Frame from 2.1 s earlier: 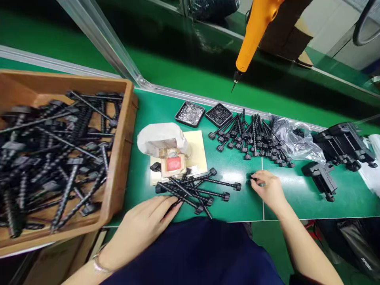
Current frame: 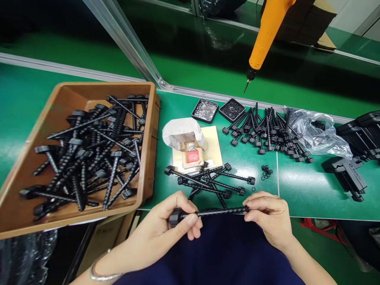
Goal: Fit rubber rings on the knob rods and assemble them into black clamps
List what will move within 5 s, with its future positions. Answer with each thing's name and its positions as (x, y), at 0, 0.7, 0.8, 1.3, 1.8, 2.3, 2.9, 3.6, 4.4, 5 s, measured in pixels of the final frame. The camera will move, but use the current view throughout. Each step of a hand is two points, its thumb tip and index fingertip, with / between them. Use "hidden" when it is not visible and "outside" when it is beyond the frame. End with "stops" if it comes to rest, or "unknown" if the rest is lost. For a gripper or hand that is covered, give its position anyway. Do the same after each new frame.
black threaded knob rod: (208, 213) (221, 213) (223, 212) (243, 227) (232, 245) (223, 256) (222, 253) (275, 128) hidden hidden
black threaded knob rod: (187, 178) (187, 178) (187, 178) (187, 178) (187, 178) (187, 178) (187, 178) (187, 178) (191, 175) (207, 217)
small black rubber ring: (246, 209) (254, 212) (250, 210) hidden hidden hidden hidden hidden hidden hidden
small black rubber ring: (254, 189) (254, 189) (254, 189) (254, 189) (254, 189) (254, 189) (254, 189) (254, 189) (257, 190) (234, 209)
left hand: (193, 213)/(188, 220) (204, 211)/(200, 219) (207, 211)/(202, 220) (200, 233)/(218, 226) (218, 217)/(215, 208) (214, 225)/(217, 223) (214, 229)/(209, 235) (174, 181)/(185, 173) (171, 175)/(179, 174) (191, 225)/(194, 230)
right hand: (242, 217)/(246, 209) (246, 232)/(248, 209) (240, 225)/(240, 210) (206, 241)/(205, 231) (230, 216)/(209, 220) (207, 231)/(217, 216) (220, 227)/(211, 220) (270, 133)/(276, 135) (259, 191)/(258, 193) (233, 216)/(236, 208)

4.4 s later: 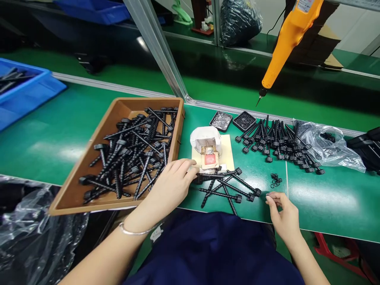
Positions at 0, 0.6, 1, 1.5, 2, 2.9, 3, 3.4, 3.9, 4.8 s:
black threaded knob rod: (206, 176) (220, 213) (224, 223) (253, 214) (262, 234) (238, 252) (238, 252) (237, 244) (288, 137) hidden
black threaded knob rod: (221, 194) (221, 194) (221, 194) (221, 194) (221, 194) (221, 194) (221, 194) (221, 194) (221, 193) (208, 204)
small black rubber ring: (267, 196) (246, 206) hidden hidden hidden hidden hidden hidden hidden hidden
left hand: (191, 174)/(196, 174) (207, 218)/(210, 224) (211, 235)/(210, 231) (221, 217)/(228, 207) (232, 215)/(234, 198) (226, 225)/(235, 220) (225, 227)/(237, 221) (229, 222)/(228, 233) (222, 198)/(226, 197) (216, 206)/(212, 207)
right hand: (269, 197)/(267, 199) (245, 213)/(248, 206) (232, 227)/(235, 224) (225, 223)/(226, 219) (232, 213)/(230, 211) (228, 225)/(232, 219) (233, 221)/(232, 220) (234, 222)/(224, 218) (284, 139)/(288, 144) (263, 197)/(264, 200)

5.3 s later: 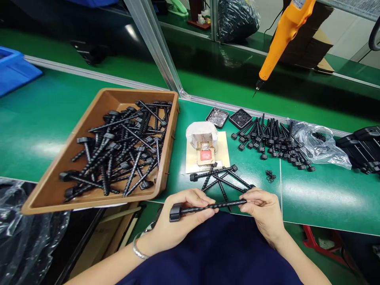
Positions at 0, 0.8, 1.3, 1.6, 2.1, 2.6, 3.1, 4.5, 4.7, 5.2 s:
black threaded knob rod: (208, 207) (243, 210) (250, 211) (253, 231) (230, 239) (225, 241) (223, 233) hidden hidden hidden
left hand: (211, 211)/(204, 212) (215, 222)/(228, 207) (223, 226)/(226, 214) (225, 212)/(227, 197) (217, 210)/(230, 200) (218, 216)/(230, 212) (224, 210)/(219, 226) (206, 189)/(204, 193) (202, 187)/(202, 184) (227, 195)/(230, 195)
right hand: (240, 209)/(243, 198) (239, 228)/(246, 206) (229, 227)/(232, 214) (227, 210)/(223, 208) (219, 219)/(224, 199) (228, 213)/(223, 210) (225, 216)/(220, 204) (272, 173)/(271, 173) (274, 175)/(272, 175) (277, 180)/(275, 176)

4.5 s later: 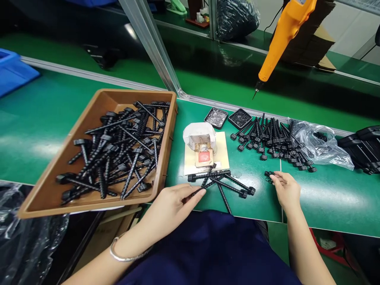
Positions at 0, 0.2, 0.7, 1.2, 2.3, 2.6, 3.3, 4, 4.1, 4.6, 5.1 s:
black threaded knob rod: (229, 186) (229, 186) (230, 191) (205, 198) (210, 211) (213, 207) (226, 218) (237, 226) (240, 236) (246, 229) (244, 257)
small black rubber ring: hidden hidden (276, 179) (259, 205) (248, 203) (249, 205) (258, 214) hidden hidden hidden hidden
left hand: (204, 191)/(203, 196) (200, 189)/(200, 186) (226, 197)/(229, 197) (211, 199)/(214, 201) (208, 212)/(215, 208) unknown
right hand: (272, 174)/(271, 174) (274, 176)/(272, 176) (278, 181)/(275, 177) (261, 203)/(259, 206) (240, 210)/(246, 199) (245, 209)/(248, 203) (255, 225)/(261, 213) (242, 238)/(246, 220) (229, 245)/(231, 228) (217, 234)/(219, 229) (228, 221)/(224, 218)

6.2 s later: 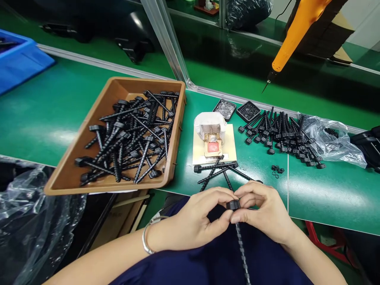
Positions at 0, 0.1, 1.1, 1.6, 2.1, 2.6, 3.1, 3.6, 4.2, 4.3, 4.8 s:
black threaded knob rod: (240, 241) (240, 242) (269, 155) (291, 133) hidden hidden hidden hidden hidden hidden hidden
black threaded knob rod: (218, 173) (218, 173) (218, 173) (218, 173) (214, 158) (193, 212) (204, 214) (235, 206) (228, 223) (230, 222) (237, 211)
small black rubber ring: hidden hidden hidden hidden hidden (276, 173) (287, 174) (253, 193) (244, 218) hidden hidden
left hand: (230, 213)/(238, 205) (230, 214)/(237, 207) (218, 184)/(219, 184) (215, 180)/(213, 177) (208, 167)/(212, 178) (215, 195)/(218, 195) (207, 221)/(227, 185) (231, 212)/(227, 218) (228, 227)/(230, 235) (229, 225)/(228, 233) (233, 215)/(231, 210)
right hand: (226, 225)/(233, 200) (226, 220)/(233, 205) (263, 172)/(262, 172) (292, 140)/(293, 143) (282, 169)/(279, 169) (279, 172)/(278, 171) (289, 173)/(288, 171) (255, 195)/(254, 198) (239, 232)/(238, 217) (232, 236)/(232, 219) (232, 220)/(232, 212)

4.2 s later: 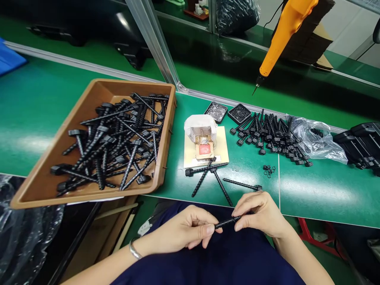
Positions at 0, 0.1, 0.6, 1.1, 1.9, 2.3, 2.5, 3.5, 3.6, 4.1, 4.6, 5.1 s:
black threaded knob rod: (220, 225) (222, 223) (229, 210) (256, 214) (231, 244) (230, 250) (230, 250) (238, 167) (238, 167) (261, 130) (262, 138) (262, 138)
black threaded knob rod: (206, 168) (206, 168) (206, 168) (206, 168) (206, 168) (206, 168) (206, 168) (210, 171) (210, 170) (205, 171) (210, 182) (221, 192)
small black rubber ring: hidden hidden hidden hidden hidden hidden hidden hidden hidden hidden (270, 166) (269, 174)
left hand: (220, 228)/(222, 237) (221, 226)/(220, 236) (223, 216)/(222, 212) (220, 215)/(226, 203) (216, 213)/(228, 199) (215, 221)/(232, 211) (215, 221)/(231, 211) (213, 180)/(217, 179) (208, 179)/(210, 179) (200, 178)/(200, 177) (205, 190)/(210, 193) (218, 201)/(219, 208)
right hand: (231, 233)/(230, 218) (224, 237)/(224, 220) (223, 220)/(223, 213) (220, 219)/(222, 212) (214, 219)/(219, 203) (225, 216)/(220, 212) (226, 216)/(220, 211) (235, 175)/(236, 170) (227, 179)/(231, 172) (259, 145)/(256, 140) (273, 164)/(269, 164) (270, 173)/(269, 175)

